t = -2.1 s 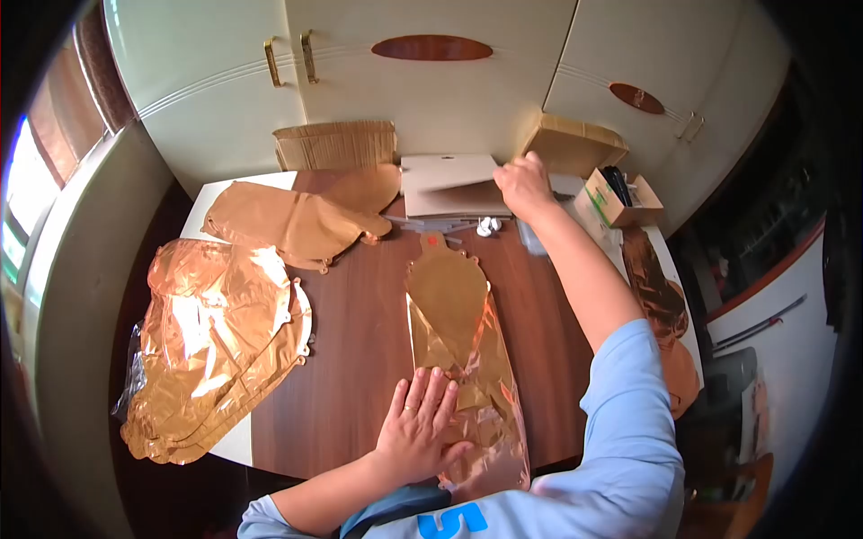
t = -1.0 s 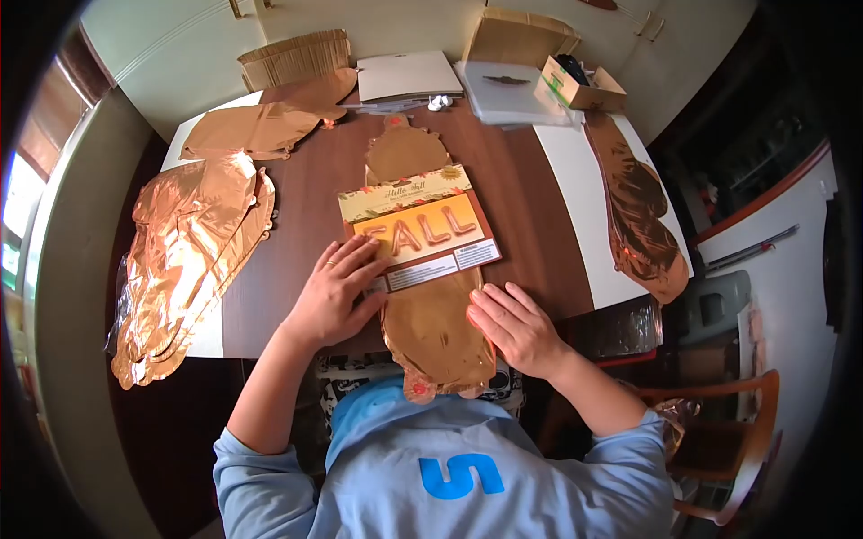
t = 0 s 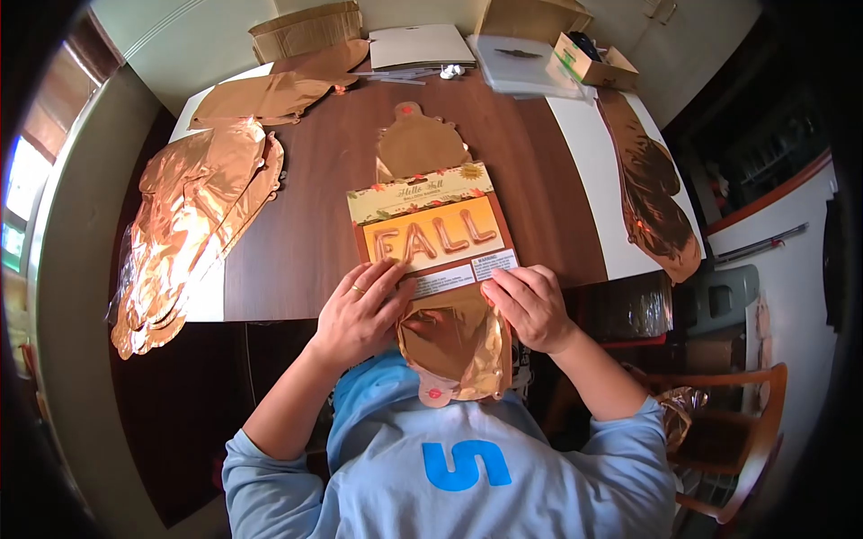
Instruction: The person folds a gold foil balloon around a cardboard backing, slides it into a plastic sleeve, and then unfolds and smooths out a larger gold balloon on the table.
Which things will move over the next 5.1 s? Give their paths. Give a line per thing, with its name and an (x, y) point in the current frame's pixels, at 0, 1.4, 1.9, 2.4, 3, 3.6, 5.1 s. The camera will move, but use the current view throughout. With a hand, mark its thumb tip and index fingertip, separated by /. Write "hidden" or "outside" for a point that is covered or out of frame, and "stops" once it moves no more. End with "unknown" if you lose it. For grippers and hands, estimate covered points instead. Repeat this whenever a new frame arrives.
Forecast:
gold foil balloon: (438, 290) (437, 282) (438, 215) (441, 199) (445, 164) (447, 204) (456, 200)
FALL printed cardboard backing: (431, 233) (435, 237) (438, 232) (450, 216) (450, 216) (445, 225) (549, 157)
left hand: (401, 311)/(412, 285) (406, 310)/(416, 285) (398, 277)/(402, 236) (469, 308)/(485, 252) (465, 252)/(468, 178) (446, 319)/(457, 259) (421, 315)/(416, 244)
right hand: (497, 304)/(488, 284) (496, 291)/(499, 275) (452, 320)/(439, 295) (424, 340)/(418, 286) (423, 348)/(413, 290) (503, 191)/(510, 195) (613, 173)/(622, 172)

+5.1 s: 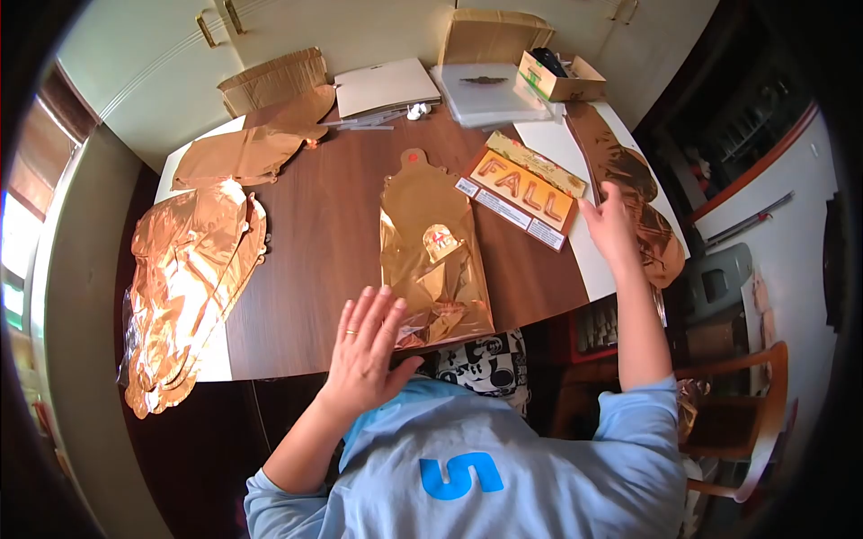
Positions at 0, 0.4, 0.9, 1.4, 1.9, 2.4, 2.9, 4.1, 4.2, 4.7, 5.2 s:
left hand: (414, 361)/(401, 301) (404, 356)/(385, 292) (406, 354)/(386, 289) (400, 353)/(372, 280) (404, 367)/(399, 334) (405, 356)/(396, 347) (406, 347)/(396, 347) (409, 347)/(397, 347) (410, 347)/(398, 346) (400, 335)/(391, 326) (406, 364)/(420, 331)
right hand: (586, 196)/(596, 193) (486, 323)/(495, 316) (473, 336)/(480, 334) (485, 337)/(490, 340) (496, 329)/(501, 335) (497, 329)/(503, 336) (495, 322)/(505, 330) (483, 342)/(485, 317) (448, 375)/(441, 340) (443, 381)/(423, 342) (444, 379)/(430, 334)

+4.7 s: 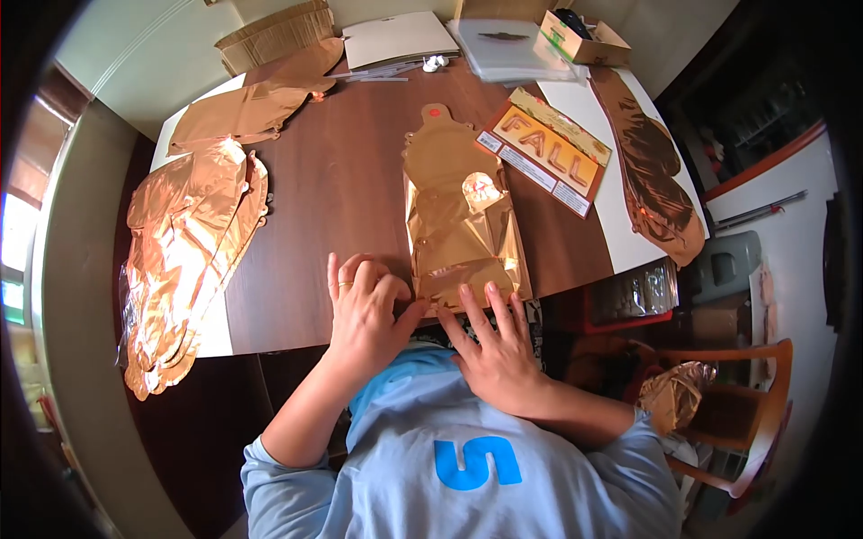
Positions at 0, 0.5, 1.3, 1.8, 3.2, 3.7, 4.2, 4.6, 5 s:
gold foil balloon: (461, 220) (470, 215) (471, 198) (480, 197) (469, 227) (472, 232) (490, 172) (491, 177) (508, 202)
FALL printed cardboard backing: (546, 150) (546, 150) (546, 150) (546, 150) (545, 162) (570, 199) (480, 245) (485, 255) (511, 224)
left hand: (416, 303)/(407, 293) (422, 335)/(438, 299) (512, 273)/(529, 237) (486, 291)/(494, 230) (467, 370)/(465, 316) (439, 331)/(455, 313) (430, 339)/(446, 326) (415, 350)/(422, 337) (478, 364)/(475, 327)
right hand: (460, 353)/(441, 312) (463, 352)/(450, 303) (461, 346)/(457, 299) (476, 342)/(463, 298) (542, 253)/(555, 176) (611, 266)/(603, 249) (513, 335)/(519, 300) (495, 317)/(496, 284) (567, 281)/(550, 278)

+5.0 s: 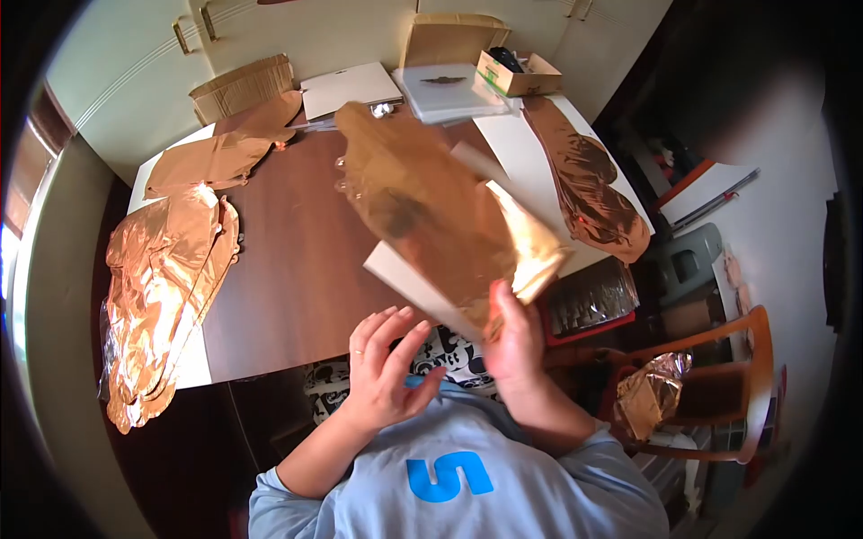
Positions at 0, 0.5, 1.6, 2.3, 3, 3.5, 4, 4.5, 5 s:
gold foil balloon: (445, 222) (401, 273) (381, 258) (386, 250) (377, 245) stops
FALL printed cardboard backing: (452, 243) (407, 289) (404, 282) (407, 285) (404, 279) stops
left hand: (435, 365)/(424, 325) (385, 370)/(392, 321) (403, 355)/(400, 320) (359, 294)/(327, 253) (358, 295)/(318, 252) (348, 296)/(312, 245) (361, 314)/(370, 290) stops
right hand: (506, 283)/(491, 284) (485, 324)/(483, 333) (458, 288)/(465, 302) (463, 277)/(471, 290) (419, 324)/(404, 279) (391, 364)/(369, 310) (391, 362)/(373, 306) (396, 367)/(394, 299) (393, 340)/(401, 274)

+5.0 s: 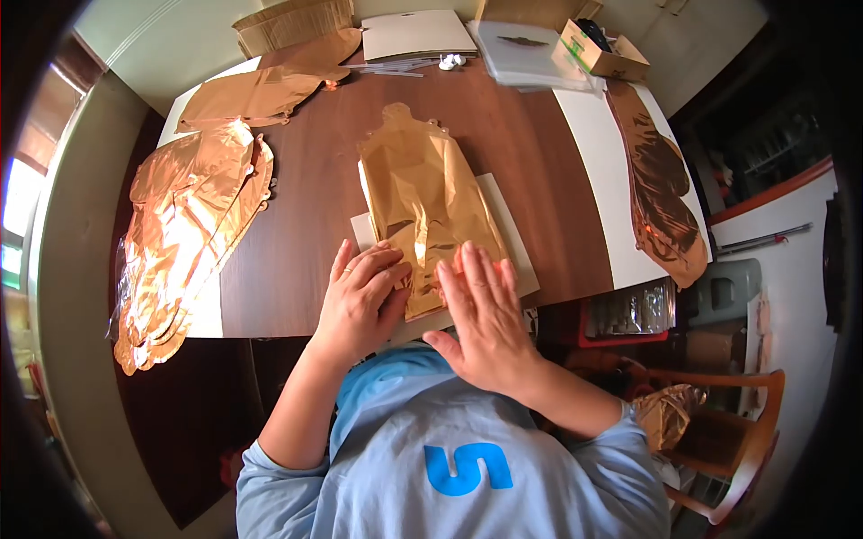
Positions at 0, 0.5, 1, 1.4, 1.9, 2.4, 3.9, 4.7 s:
gold foil balloon: (426, 212) (424, 204) (434, 210) (429, 199) (432, 236) (432, 287) (459, 345) (464, 383)
FALL printed cardboard backing: (445, 252) (445, 252) (445, 252) (445, 252) (446, 274) (447, 314) (458, 386) (464, 403)
left hand: (400, 292)/(408, 269) (398, 271)/(410, 247) (458, 215)/(469, 164) (438, 294)/(441, 222) (431, 364)/(432, 270) (391, 347)/(334, 262) (404, 364)/(383, 295) (405, 389)/(411, 362)
right hand: (428, 331)/(452, 257) (407, 305)/(443, 238) (405, 308)/(442, 236) (409, 307)/(443, 237) (537, 332)/(535, 338) (516, 351)/(502, 350) (524, 332)/(521, 318) (526, 378)/(524, 358)

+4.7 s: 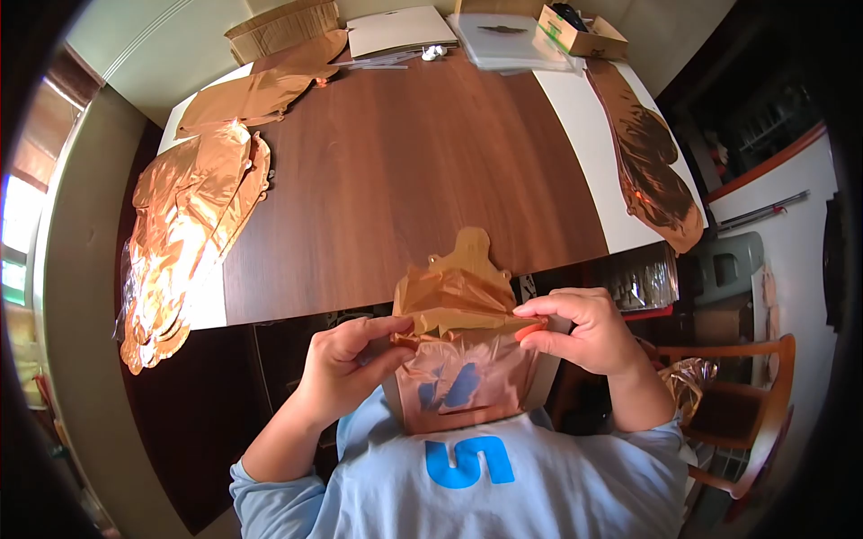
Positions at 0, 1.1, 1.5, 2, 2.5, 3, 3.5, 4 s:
gold foil balloon: (461, 344) (448, 258) (450, 239) (446, 239) (452, 246) (444, 254) (470, 251) (440, 221)
FALL printed cardboard backing: (467, 375) (462, 272) (454, 250) (451, 251) (459, 258) (452, 266) (476, 268) (448, 233)
left hand: (404, 355)/(407, 325) (374, 226)/(363, 244) (443, 217)/(446, 180) (438, 188)/(435, 188) (437, 193)/(438, 170) (432, 195)/(424, 203) (453, 180)/(434, 202) (425, 196)/(413, 172)
right hand: (524, 336)/(520, 315) (474, 199)/(490, 210) (470, 186)/(491, 196) (476, 181)/(490, 191) (542, 267)/(528, 258) (506, 291)/(508, 270) (545, 280)/(545, 250) (494, 242)/(494, 230)

